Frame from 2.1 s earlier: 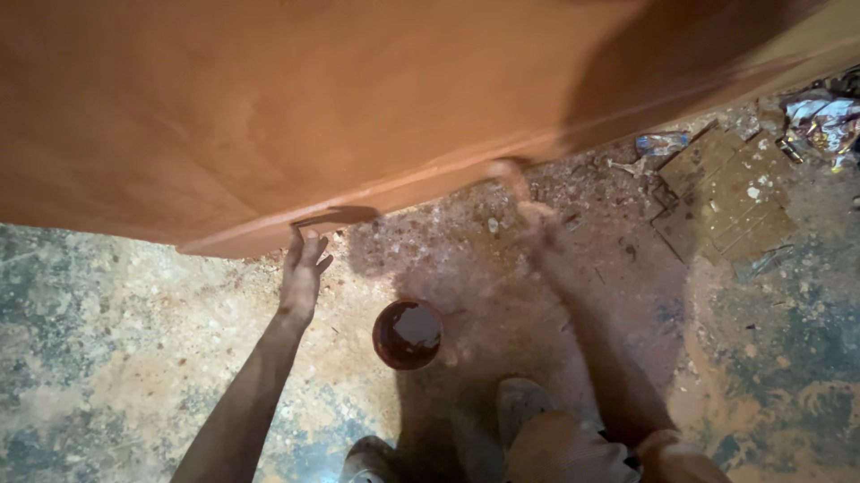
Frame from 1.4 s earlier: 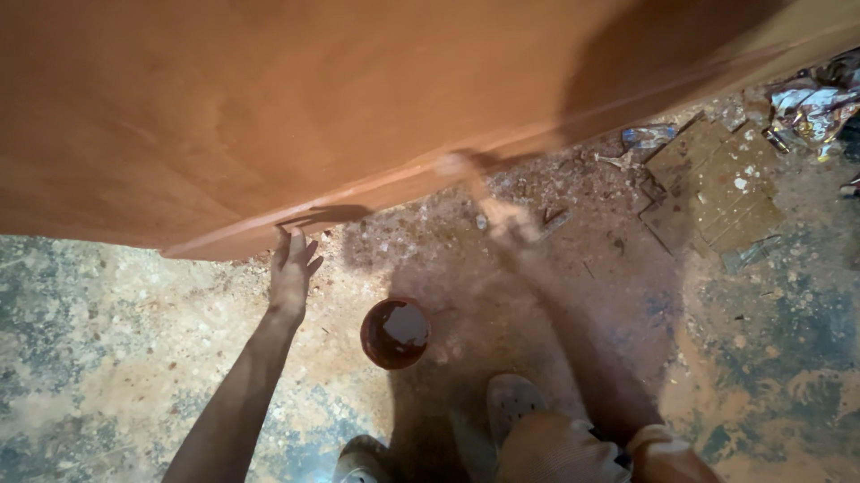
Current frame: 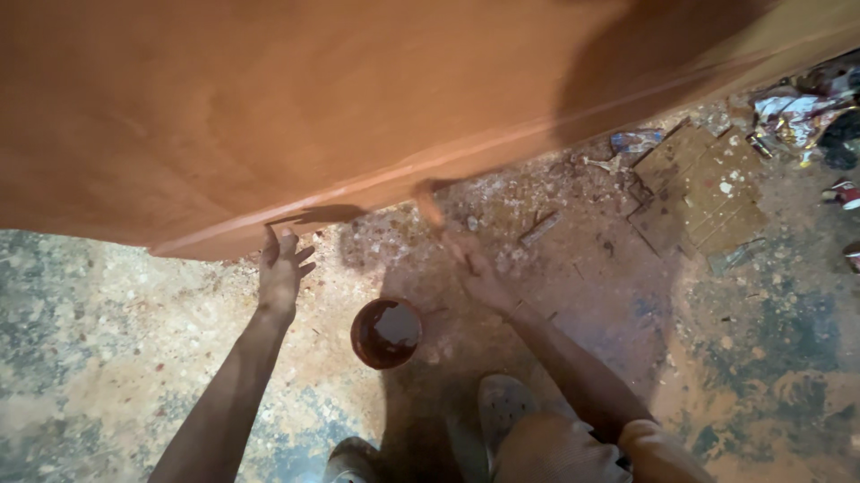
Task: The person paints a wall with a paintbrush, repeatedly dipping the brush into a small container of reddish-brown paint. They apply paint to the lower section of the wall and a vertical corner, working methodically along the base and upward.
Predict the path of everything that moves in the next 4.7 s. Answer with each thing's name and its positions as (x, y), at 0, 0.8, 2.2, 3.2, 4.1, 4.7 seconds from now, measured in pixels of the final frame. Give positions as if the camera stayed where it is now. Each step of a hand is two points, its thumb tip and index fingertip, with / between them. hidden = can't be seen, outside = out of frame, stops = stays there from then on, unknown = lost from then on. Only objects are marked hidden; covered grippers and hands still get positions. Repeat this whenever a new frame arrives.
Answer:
wide flat paintbrush: (434, 219) (500, 209) (415, 219) (238, 297) (256, 276) (259, 285)
left hand: (288, 230)/(268, 225) (318, 230)/(273, 216) (400, 262)/(407, 255) (259, 301)/(279, 305) (281, 286)/(292, 287) (280, 294)/(282, 288)
right hand: (460, 262)/(460, 242) (502, 239)/(509, 221) (428, 272)/(423, 253) (445, 229)/(436, 199) (435, 230)/(441, 210) (433, 230)/(438, 210)

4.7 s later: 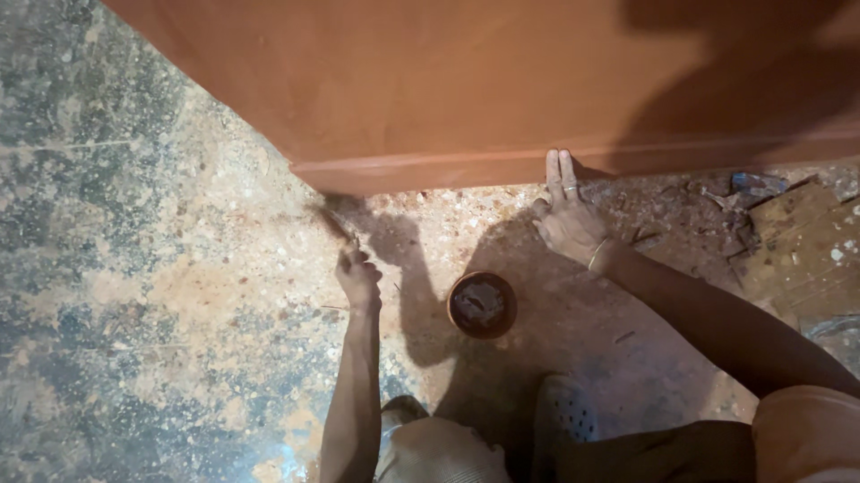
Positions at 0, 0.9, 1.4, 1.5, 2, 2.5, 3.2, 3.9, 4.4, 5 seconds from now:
wide flat paintbrush: (341, 233) (299, 227) (422, 200) (345, 205) (476, 192) (326, 179) (257, 188) (206, 178) (422, 140) (480, 162)
left hand: (359, 247)/(360, 241) (314, 238)/(321, 231) (425, 224)/(415, 200) (357, 230)/(353, 214) (464, 234)/(462, 202) (355, 212)/(358, 190) (297, 214)/(279, 187) (263, 211)/(247, 179) (419, 204)/(414, 164) (458, 236)/(449, 185)
right hand: (537, 224)/(545, 206) (538, 225)/(546, 209) (534, 226)/(544, 208) (534, 226)/(545, 209) (528, 220)/(536, 195) (533, 217)/(545, 200) (535, 207)/(546, 199) (535, 209)/(546, 196) stops

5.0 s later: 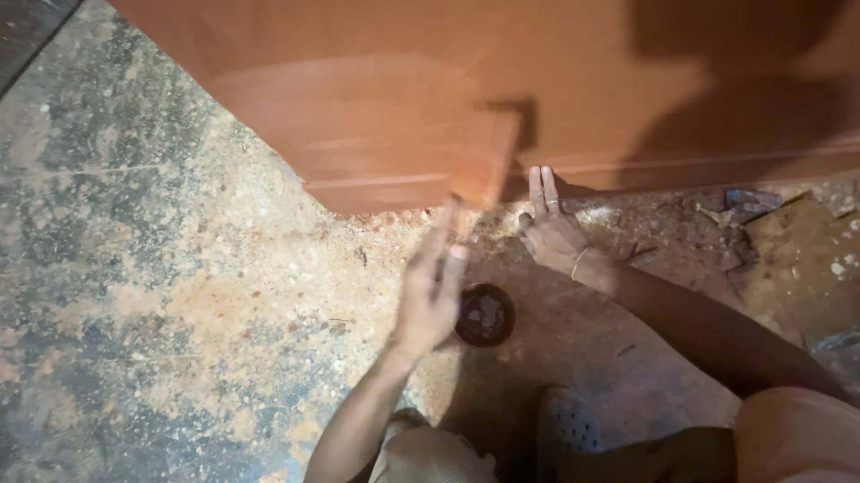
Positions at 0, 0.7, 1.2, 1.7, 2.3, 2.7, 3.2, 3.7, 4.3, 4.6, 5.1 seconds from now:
wide flat paintbrush: (476, 181) (393, 219) (266, 140) (302, 179) (376, 240) (333, 124) (398, 247) (321, 140) (372, 207) (395, 128) (425, 221)
left hand: (456, 249)/(447, 202) (396, 262)/(381, 226) (297, 214)/(265, 174) (311, 248)/(294, 203) (376, 270)/(369, 234) (360, 224)/(329, 168) (399, 274)/(394, 242) (348, 232)/(316, 190) (369, 250)/(361, 215) (400, 223)/(378, 178) (434, 266)/(420, 229)
right hand: (525, 235)/(532, 219) (525, 185)/(528, 130) (526, 185)/(524, 130) (526, 187)/(523, 129) (523, 186)/(520, 129) (525, 185)/(522, 129) (521, 186)/(517, 131) stops

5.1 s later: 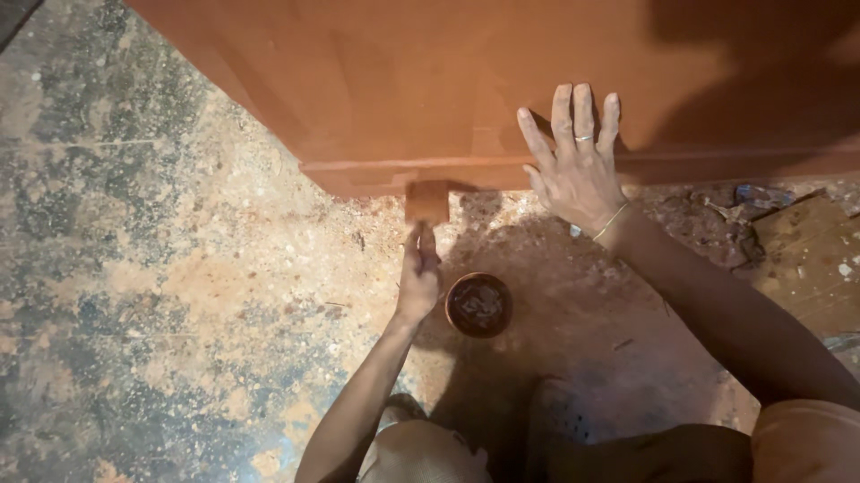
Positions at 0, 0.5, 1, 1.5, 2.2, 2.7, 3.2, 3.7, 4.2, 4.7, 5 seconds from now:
wide flat paintbrush: (426, 211) (402, 145) (449, 165) (469, 198) (432, 168) (368, 219) (326, 191) (314, 188) (339, 200) (397, 199) (399, 147)
left hand: (434, 257)/(420, 219) (410, 226)/(398, 188) (439, 239)/(430, 202) (464, 267)/(459, 221) (416, 223)/(413, 195) (371, 256)/(363, 241) (330, 243)/(321, 220) (320, 240)/(305, 218) (340, 238)/(329, 216) (385, 272)/(380, 240) (307, 207)/(301, 182)
right hand: (525, 171)/(525, 114) (522, 172)/(521, 114) (521, 170)/(520, 114) (531, 165)/(526, 109) (523, 166)/(526, 110) (518, 169)/(525, 113) (518, 168)/(524, 116) (522, 166)/(523, 113) (524, 170)/(522, 116) (414, 267)/(403, 257) (414, 204)/(403, 217)

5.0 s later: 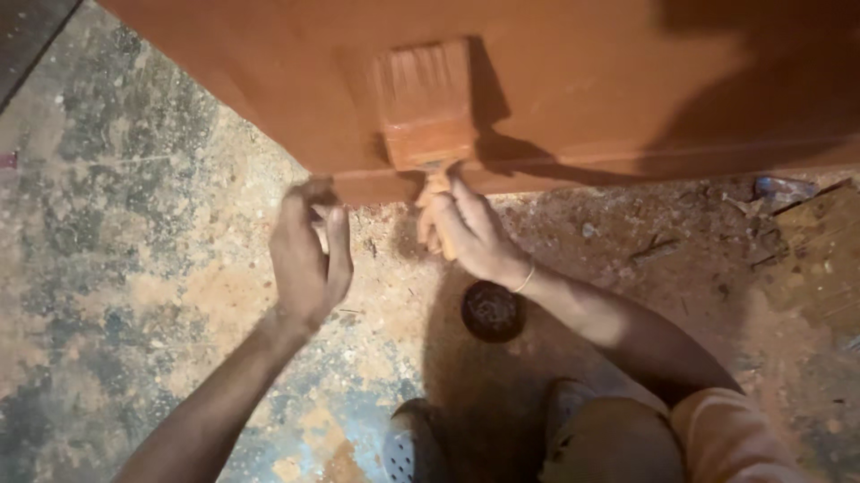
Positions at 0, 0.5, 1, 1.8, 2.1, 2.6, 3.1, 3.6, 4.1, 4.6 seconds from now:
wide flat paintbrush: (430, 140) (514, 206) (550, 192) (568, 210) (613, 177) (593, 213) (743, 158) (659, 197) (703, 179) (649, 206)
left hand: (338, 205)/(331, 179) (422, 195)/(399, 147) (440, 213)/(421, 164) (460, 223)/(438, 170) stops
right hand: (446, 198)/(434, 212) (529, 230)/(523, 234) (566, 222)/(564, 212) (581, 249)/(574, 237) (626, 233)/(605, 231) (599, 259)/(605, 229) (718, 236)/(699, 229) (685, 241)/(661, 245) (710, 230)/(695, 223) (621, 256)/(625, 239)

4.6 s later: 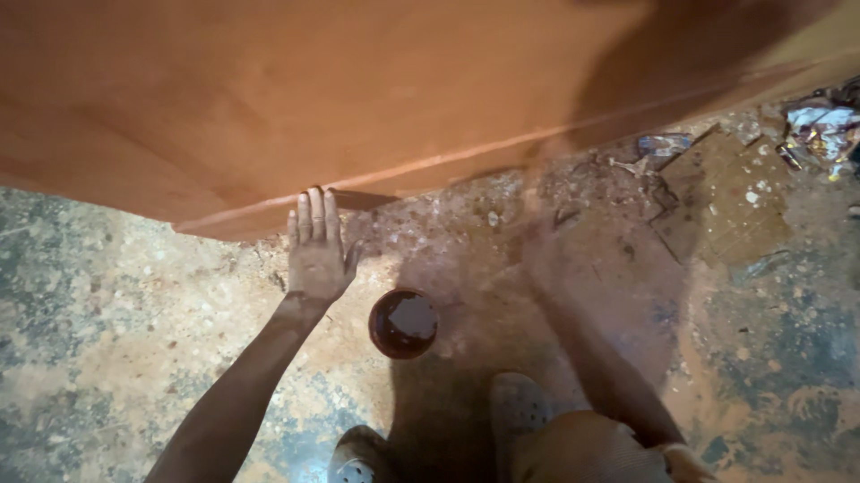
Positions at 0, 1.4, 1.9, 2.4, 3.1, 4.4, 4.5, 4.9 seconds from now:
wide flat paintbrush: (537, 185) (555, 184) (420, 227) (588, 174) (635, 166) (543, 154) (584, 155) (269, 236)
small round paint container: (403, 323) (403, 323) (403, 323) (403, 323) (415, 339) (457, 363) stops
left hand: (361, 240)/(325, 195) (360, 241)/(325, 195) (359, 240)/(324, 195) (361, 243)/(327, 197) (392, 321)/(388, 324) (351, 242)/(310, 199) (345, 244)/(305, 202) (271, 255)/(214, 219)
right hand: (525, 238)/(526, 220) (545, 227)/(546, 212) (463, 261)/(462, 245) (515, 237)/(518, 224) (535, 223)/(541, 208) (530, 223)/(533, 202) (528, 221)/(530, 210) (334, 271)/(321, 257)

